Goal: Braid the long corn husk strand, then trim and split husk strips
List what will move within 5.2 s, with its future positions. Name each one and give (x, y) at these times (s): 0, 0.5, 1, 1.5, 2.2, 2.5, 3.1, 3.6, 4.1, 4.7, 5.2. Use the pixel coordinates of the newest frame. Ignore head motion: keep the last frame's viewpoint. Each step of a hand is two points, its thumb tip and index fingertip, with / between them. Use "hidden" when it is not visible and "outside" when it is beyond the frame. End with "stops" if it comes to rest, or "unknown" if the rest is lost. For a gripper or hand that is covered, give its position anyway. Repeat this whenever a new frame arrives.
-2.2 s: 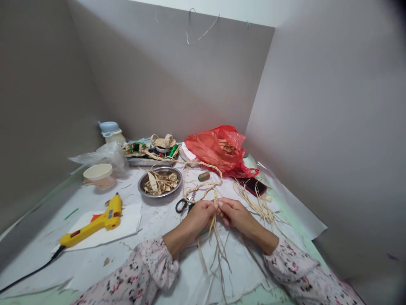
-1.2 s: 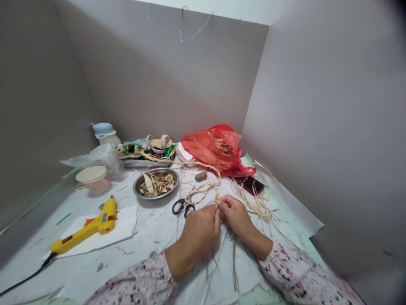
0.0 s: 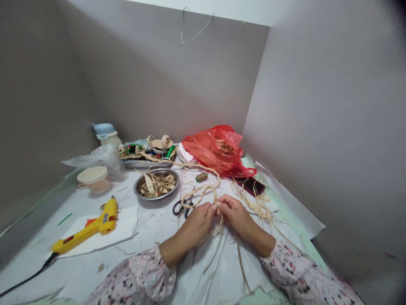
long braided corn husk strand: (214, 193) (210, 193) (206, 194) (205, 192) (213, 193) (214, 193) (216, 192) (218, 192) (214, 192) (213, 193) (208, 194)
left hand: (217, 205)/(218, 218) (213, 207)/(213, 217) (210, 206)/(204, 213) (211, 199)/(211, 207) (215, 208)/(216, 216) (212, 207)/(213, 217) (217, 218)/(216, 220) (222, 225)/(222, 229) (216, 207)/(219, 215) (219, 207)/(215, 219) (212, 208)/(210, 215)
right hand: (216, 204)/(217, 208) (218, 203)/(215, 210) (214, 214)/(206, 207) (210, 223)/(204, 216) (214, 206)/(214, 213) (217, 205)/(215, 211) (217, 202)/(218, 209) (218, 200)/(220, 208) (216, 202)/(218, 209) (217, 205)/(214, 211) (218, 212)/(213, 215)

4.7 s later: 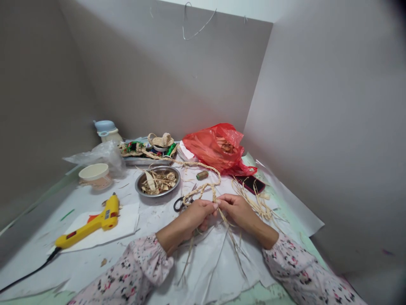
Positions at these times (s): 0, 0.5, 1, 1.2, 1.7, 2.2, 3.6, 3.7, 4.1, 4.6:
long braided corn husk strand: (214, 191) (209, 192) (209, 190) (206, 188) (207, 189) (207, 190) (204, 189) (204, 189) (204, 189) (213, 190)
thin corn husk strip: hidden hidden hidden hidden (248, 200) (235, 181) (218, 205) (217, 208) (213, 226) (202, 247)
left hand: (220, 204)/(215, 216) (212, 205)/(211, 212) (216, 200)/(215, 208) (212, 197)/(213, 204) (213, 200)/(215, 206) (214, 200)/(215, 205) (212, 196)/(211, 202) (212, 196)/(210, 203) (213, 198)/(210, 205) (220, 203)/(218, 213)
right hand: (217, 202)/(214, 208) (218, 209)/(213, 212) (215, 215)/(211, 215) (217, 209)/(217, 210) (250, 203)/(252, 205) (231, 185)/(233, 187) (218, 211)/(211, 205) (218, 213)/(209, 205) (220, 215)/(211, 209) (217, 203)/(214, 206)

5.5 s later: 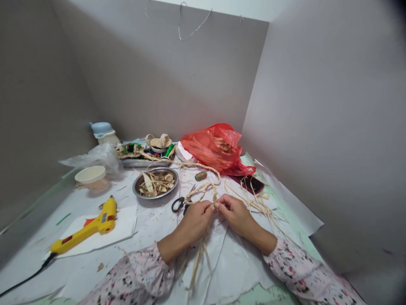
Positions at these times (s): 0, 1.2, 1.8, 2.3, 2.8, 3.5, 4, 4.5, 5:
left hand: (215, 206)/(215, 217) (225, 217)/(222, 227) (219, 201)/(219, 213) (219, 203)/(214, 215) (211, 203)/(209, 214) (211, 196)/(210, 207) (215, 208)/(214, 215) (211, 206)/(212, 215) (220, 219)/(221, 227)
right hand: (217, 205)/(216, 210) (220, 197)/(222, 203) (216, 203)/(218, 209) (216, 203)/(214, 208) (214, 207)/(213, 213) (223, 194)/(218, 197) (214, 205)/(213, 212) (218, 202)/(218, 207) (219, 198)/(218, 206)

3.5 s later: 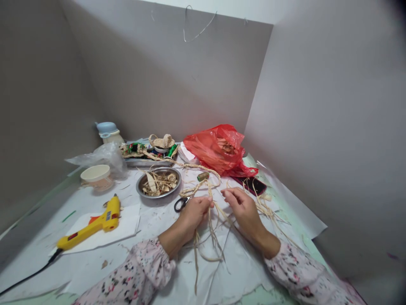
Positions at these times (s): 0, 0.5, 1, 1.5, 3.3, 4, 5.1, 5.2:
long braided corn husk strand: (209, 191) (212, 191) (217, 191) (220, 191) (208, 193) (213, 192) (217, 191) (218, 191)
left hand: (213, 197)/(212, 207) (217, 208)/(216, 215) (214, 206)/(214, 215) (222, 220)/(222, 227) (213, 200)/(205, 210) (220, 204)/(217, 217) (212, 204)/(212, 216) (214, 205)/(215, 217)
right hand: (225, 194)/(220, 197) (216, 205)/(215, 212) (220, 203)/(220, 208) (221, 198)/(220, 206) (213, 220)/(208, 207) (222, 200)/(215, 195) (220, 203)/(220, 209) (219, 202)/(219, 208)

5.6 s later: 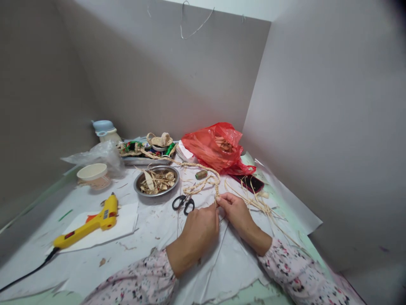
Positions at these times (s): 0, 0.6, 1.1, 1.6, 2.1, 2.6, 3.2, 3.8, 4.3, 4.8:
long braided corn husk strand: (217, 190) (216, 190) (216, 189) (211, 190) (209, 191) (205, 191) (204, 190) (203, 190) (205, 190) (210, 190)
left hand: (215, 213)/(217, 209) (219, 216)/(218, 219) (214, 202)/(216, 200) (218, 202)/(212, 213) (211, 202)/(208, 213) unknown
right hand: (217, 198)/(216, 203) (215, 197)/(217, 202) (216, 196)/(217, 201) (214, 202)/(213, 205) (215, 202)/(217, 211) (218, 217)/(209, 207) (212, 220)/(205, 213) (234, 186)/(229, 184) (231, 189)/(227, 188) (215, 204)/(209, 206)

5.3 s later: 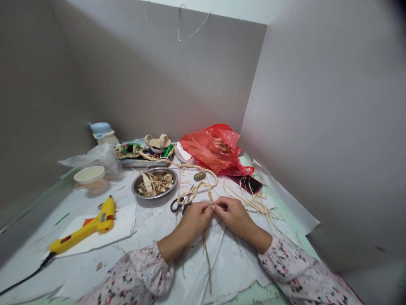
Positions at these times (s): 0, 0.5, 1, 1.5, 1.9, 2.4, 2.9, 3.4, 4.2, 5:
long braided corn husk strand: (209, 192) (214, 192) (217, 190) (215, 191) (213, 191) (207, 191) (203, 193) (203, 192) (200, 190) (199, 190)
left hand: (214, 209)/(209, 219) (213, 208)/(213, 216) (216, 214)/(215, 219) (218, 217)/(217, 223) (211, 201)/(213, 203) (212, 205)/(210, 216) (209, 203)/(208, 214) (211, 199)/(203, 208) (208, 197)/(207, 205) (206, 197)/(206, 205)
right hand: (215, 207)/(212, 211) (217, 203)/(216, 208) (217, 198)/(217, 205) (216, 197)/(218, 204) (215, 198)/(217, 206) (215, 202)/(211, 205) (214, 208)/(209, 210) (211, 216)/(206, 209) (245, 210)/(237, 212) (256, 230)/(250, 234)

